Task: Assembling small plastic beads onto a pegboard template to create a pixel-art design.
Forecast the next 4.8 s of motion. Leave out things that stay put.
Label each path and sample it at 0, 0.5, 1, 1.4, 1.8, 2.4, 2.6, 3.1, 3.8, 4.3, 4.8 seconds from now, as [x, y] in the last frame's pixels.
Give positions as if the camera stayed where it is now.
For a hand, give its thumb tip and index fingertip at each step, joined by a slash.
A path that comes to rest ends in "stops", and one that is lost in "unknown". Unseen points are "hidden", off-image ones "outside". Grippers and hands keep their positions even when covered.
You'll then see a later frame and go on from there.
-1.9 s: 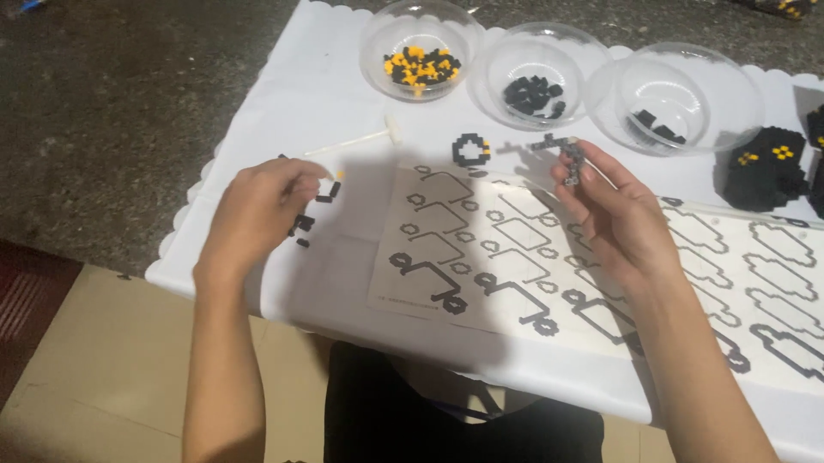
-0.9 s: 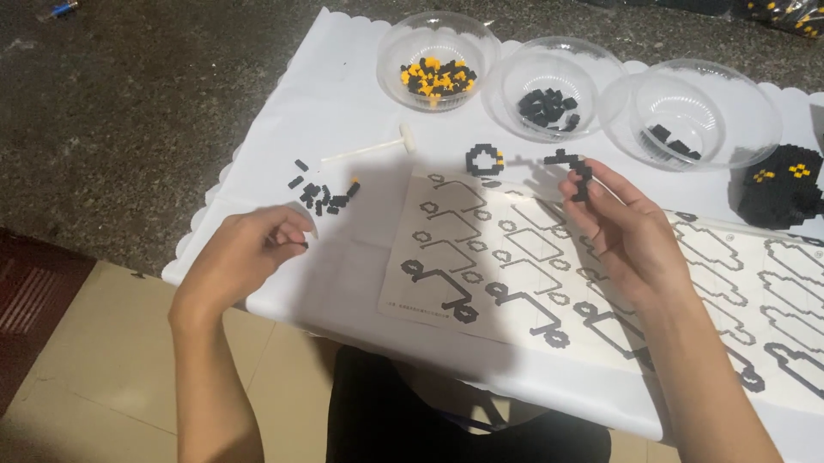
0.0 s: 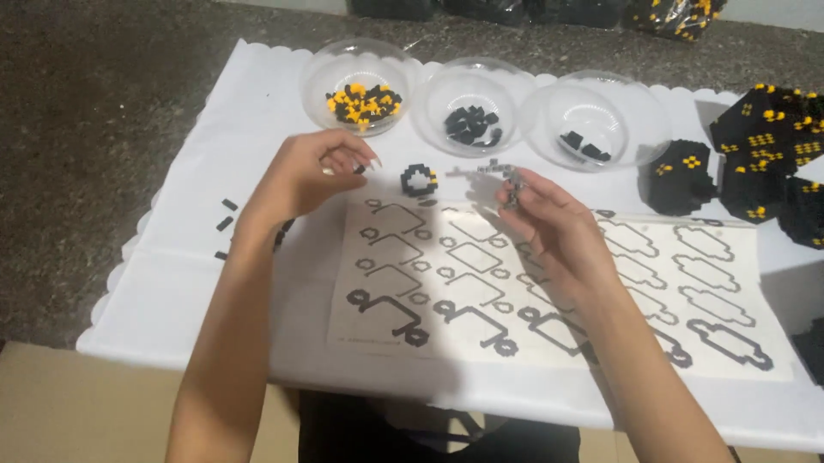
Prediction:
curved black block assembly: [509, 177] [514, 177] [518, 171] [513, 175] [518, 173] [513, 173] [511, 175] [506, 179] [487, 187] stops
tiny yellow block: [289, 216] [289, 216] [289, 216] [289, 216] hidden hidden hidden hidden [467, 212] stops
tiny black block: [359, 168] [283, 170] [268, 181] hidden hidden hidden hidden hidden [283, 194] stops
left hand: [360, 186]/[369, 158] [291, 183]/[299, 166] [288, 191]/[300, 175] [298, 201]/[315, 183] [285, 200]/[308, 192] [286, 218]/[299, 208] [287, 216]/[303, 210] [358, 163]/[357, 138] [464, 211]/[463, 195] [462, 218]/[463, 198] [466, 213]/[468, 192]
right hand: [523, 199]/[513, 174] [527, 196]/[517, 172] [533, 194]/[521, 169] [530, 197]/[515, 172] [528, 196]/[519, 174] [524, 196]/[518, 173] [521, 197]/[514, 173] [523, 198]/[507, 186] [490, 215]/[489, 193] [486, 217]/[491, 192] [484, 219]/[489, 194]

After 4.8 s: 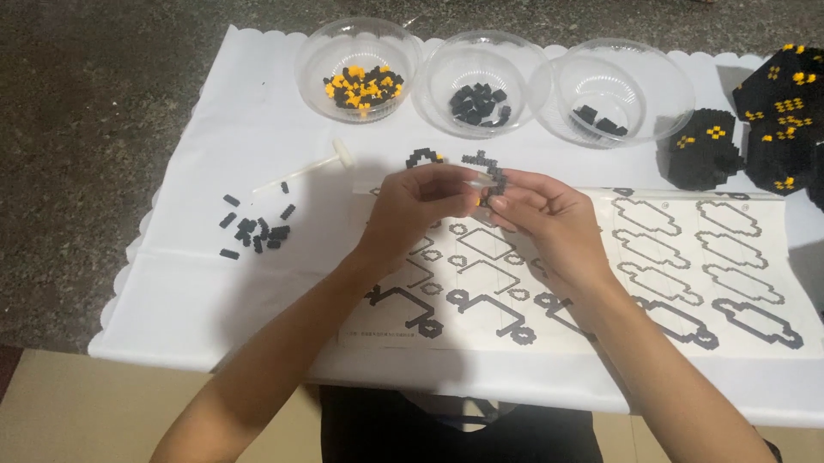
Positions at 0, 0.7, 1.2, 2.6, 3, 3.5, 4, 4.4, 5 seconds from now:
curved black block assembly: [493, 171] [491, 172] [494, 169] [494, 169] [490, 173] [487, 177] [491, 173] [485, 179] [467, 229]
tiny yellow block: [479, 202] [480, 202] [479, 200] hidden hidden hidden [478, 202] [477, 208] [473, 251]
left hand: [476, 199]/[477, 176] [476, 199]/[475, 176] [477, 196]/[474, 175] [473, 197]/[471, 180] [473, 198]/[471, 176] [476, 203]/[474, 180] [479, 202]/[475, 177] [450, 203]/[456, 173] [309, 159]/[319, 143]
right hand: [496, 204]/[499, 177] [493, 206]/[498, 178] [495, 202]/[499, 175] [494, 200]/[500, 174] [494, 203]/[498, 179] [492, 206]/[494, 178] [495, 203]/[497, 176] [499, 201]/[493, 175] [480, 237]/[468, 220]

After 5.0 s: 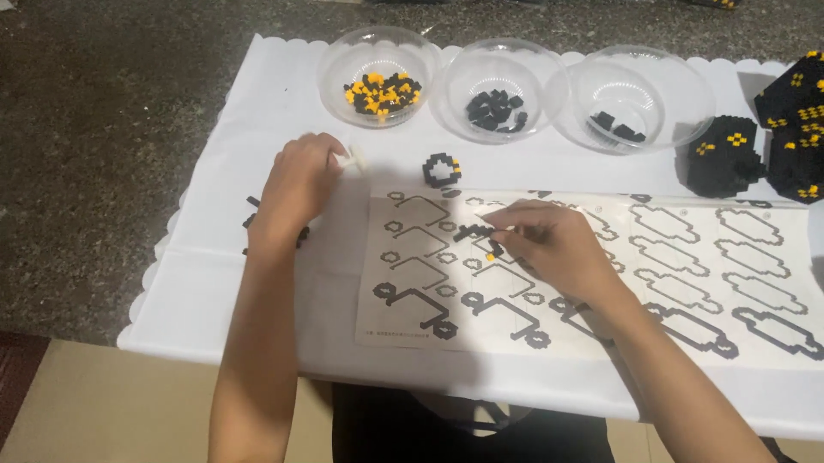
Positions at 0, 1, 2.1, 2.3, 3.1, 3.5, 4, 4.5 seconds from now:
small white plastic hammer: [342, 162] [487, 242] [467, 220] [467, 229] [466, 213] [488, 210] [498, 231] [488, 220]
left hand: [330, 164]/[339, 149] [471, 242]/[478, 241] [459, 225]/[459, 232] [455, 230]/[451, 238] [454, 215]/[456, 218] [470, 216]/[474, 213] [477, 231]/[474, 234] [473, 224]/[470, 227]
right hand: [497, 242]/[484, 225] [505, 234]/[493, 211] [497, 241]/[484, 212] [496, 239]/[482, 214] [498, 238]/[485, 212] [506, 253]/[494, 209] [501, 263]/[498, 207] [498, 261]/[495, 206]

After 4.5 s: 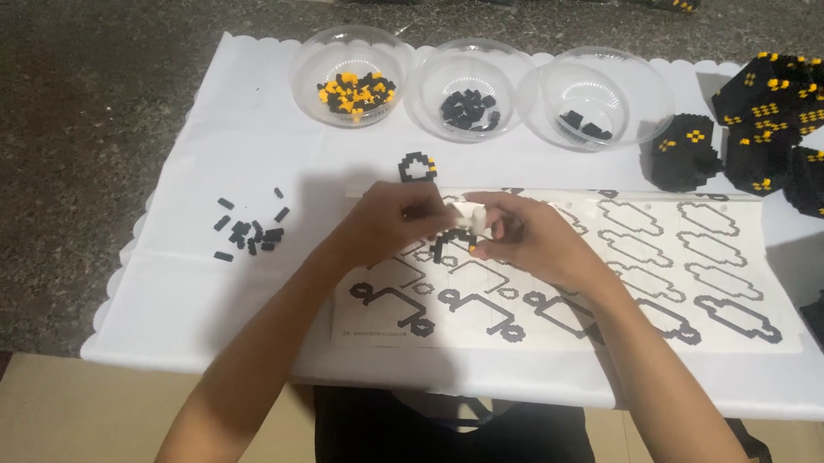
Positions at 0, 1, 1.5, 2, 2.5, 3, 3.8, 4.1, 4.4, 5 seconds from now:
small white plastic hammer: [461, 216] [456, 207] [451, 227] [441, 211] [441, 217] [444, 209] [438, 210] [436, 210] [439, 211] [431, 226]
left hand: [448, 221]/[445, 224] [440, 211]/[441, 210] [438, 225]/[433, 230] [438, 220]/[429, 223] [430, 224]/[427, 229] [427, 212]/[429, 215] [426, 215]/[423, 221] [426, 213]/[421, 219] [426, 215]/[424, 221] [418, 226]/[414, 229]

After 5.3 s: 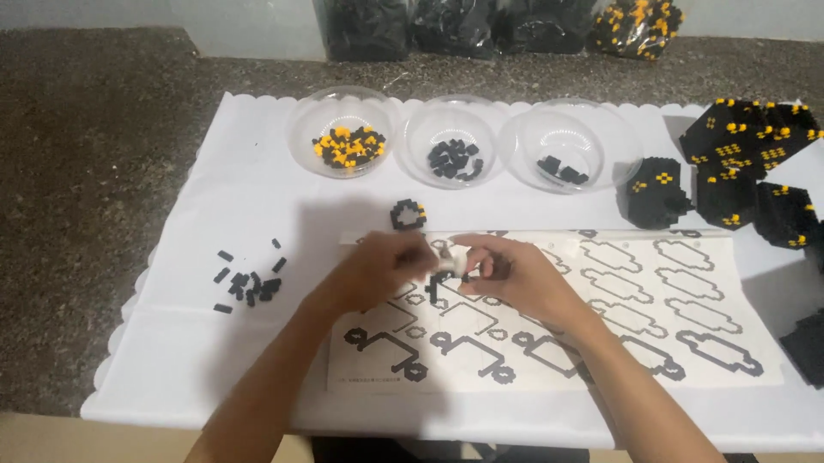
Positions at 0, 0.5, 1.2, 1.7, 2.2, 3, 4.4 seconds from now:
curved black block assembly: [442, 277] [443, 275] [460, 239] [456, 235] [450, 241] [449, 243] [440, 240]
small white plastic hammer: [444, 258] [446, 249] [401, 241] [415, 269] [416, 277] [418, 279] [416, 266]
tiny yellow block: hidden hidden hidden hidden [468, 251] [467, 253] [444, 258]
left hand: [432, 264]/[433, 270] [428, 249]/[428, 253] [379, 248]/[383, 238] [413, 253]/[413, 243] [430, 248]/[437, 230] [431, 255]/[434, 233] [414, 237]/[418, 211]
right hand: [462, 297]/[455, 244] [465, 295]/[457, 253] [488, 258]/[487, 212] [481, 257]/[487, 213] [474, 263]/[480, 215] [482, 267]/[480, 218] [463, 259]/[454, 243]

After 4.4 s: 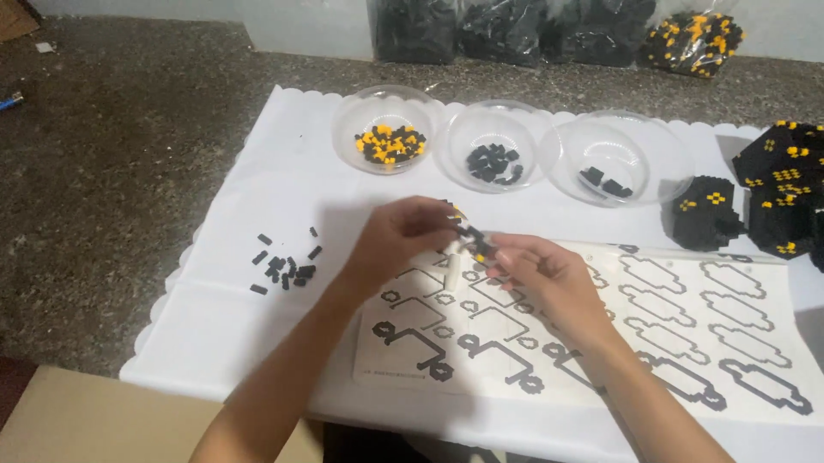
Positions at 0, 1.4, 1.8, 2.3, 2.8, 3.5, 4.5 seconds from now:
curved black block assembly: [476, 240] [528, 206] stops
small white plastic hammer: [452, 264] hidden hidden [381, 261] stops
tiny yellow block: [479, 258] [527, 234] [526, 235] [522, 235] [525, 235] [521, 234] [513, 235]
tiny black block: [313, 231] [313, 231] [313, 231] [447, 222] hidden hidden hidden
left hand: [451, 235]/[457, 210] [414, 243]/[430, 227] [414, 271]/[432, 249] [444, 229]/[449, 214] [489, 224]/[501, 208] [475, 213]/[484, 188] [502, 235]/[505, 223]
right hand: [499, 261]/[490, 245] [545, 238]/[536, 223] [543, 239]/[534, 223] [540, 242]/[531, 226] [540, 240]/[530, 227] [540, 241]/[530, 225] [528, 245]/[524, 223]

